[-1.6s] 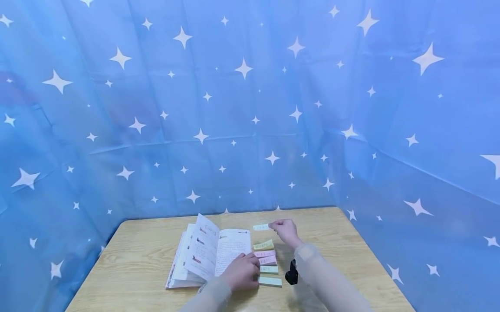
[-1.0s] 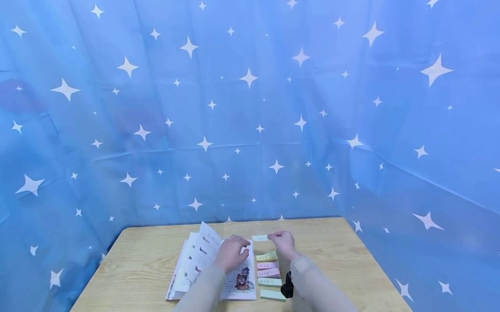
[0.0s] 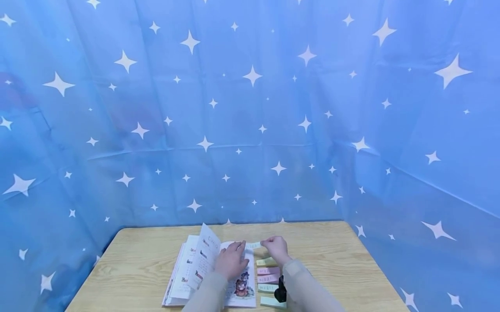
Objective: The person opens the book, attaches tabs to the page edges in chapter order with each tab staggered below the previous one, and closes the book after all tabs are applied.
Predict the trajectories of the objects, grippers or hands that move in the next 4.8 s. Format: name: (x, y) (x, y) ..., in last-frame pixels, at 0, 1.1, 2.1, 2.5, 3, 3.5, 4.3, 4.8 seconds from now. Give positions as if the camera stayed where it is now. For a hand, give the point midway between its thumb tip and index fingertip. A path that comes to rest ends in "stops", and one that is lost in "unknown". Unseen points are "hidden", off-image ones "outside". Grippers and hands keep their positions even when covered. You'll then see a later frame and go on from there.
left hand: (253, 251) (253, 259) (255, 260) (253, 258) (253, 257) (255, 257) (254, 262) (251, 287)
right hand: (268, 244) (269, 247) (269, 245) (262, 265) (254, 295) (256, 295) (259, 298) (255, 292)

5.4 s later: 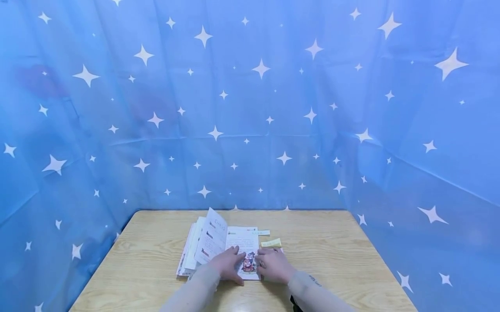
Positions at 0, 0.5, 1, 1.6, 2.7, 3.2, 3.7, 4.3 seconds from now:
right hand: (262, 265) (267, 263) (270, 267) (270, 267) (272, 267) (270, 267) (273, 268) (268, 272)

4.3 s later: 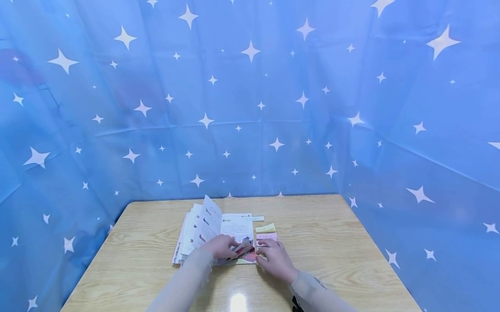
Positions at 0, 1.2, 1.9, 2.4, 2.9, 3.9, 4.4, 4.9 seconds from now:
pale green sticky tab: (257, 218) (251, 206) (255, 210) (229, 203) (203, 197) (183, 217) stops
left hand: (245, 252) (249, 248) (248, 248) (233, 240) (203, 243) (193, 237) (225, 223) (218, 232)
right hand: (262, 257) (251, 242) (251, 246) (258, 237) (237, 251) (220, 270) stops

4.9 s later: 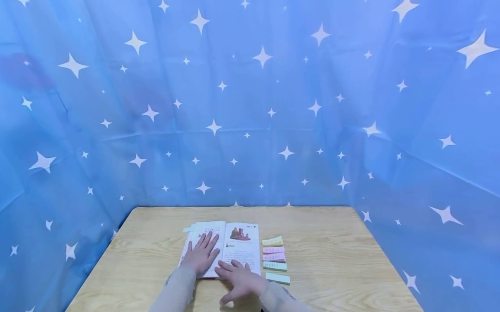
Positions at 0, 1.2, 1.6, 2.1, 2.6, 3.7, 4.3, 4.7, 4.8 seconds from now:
right hand: (222, 286) (223, 255) (224, 244) (225, 234) (224, 238) (217, 281) (225, 286) (227, 288) (227, 290)

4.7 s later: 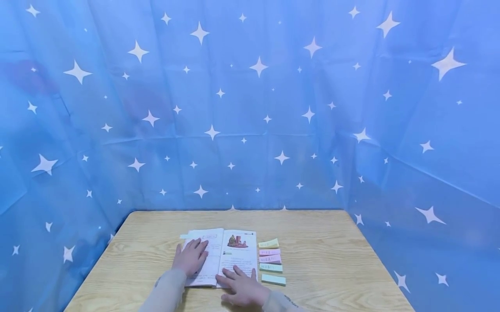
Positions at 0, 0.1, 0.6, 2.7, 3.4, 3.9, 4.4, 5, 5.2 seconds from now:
yellow sticky tab pad: (269, 244) (269, 244) (269, 244) (269, 244) (263, 238) (255, 237) stops
left hand: (214, 248) (215, 246) (236, 238) (267, 248) (259, 242) (252, 240) stops

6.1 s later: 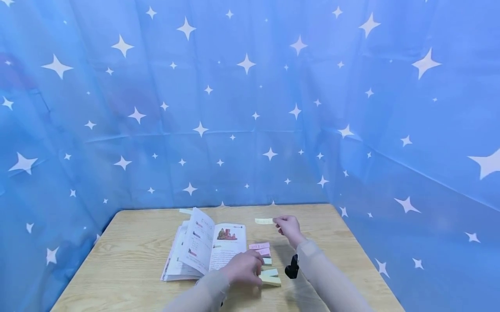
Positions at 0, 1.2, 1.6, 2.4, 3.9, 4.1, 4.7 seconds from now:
yellow sticky tab: (264, 221) (257, 227) (256, 229) (253, 236) stops
left hand: (265, 281) (246, 261) (237, 255) (242, 248) (250, 244) stops
right hand: (280, 221) (273, 228) (271, 228) (268, 235) (265, 236) stops

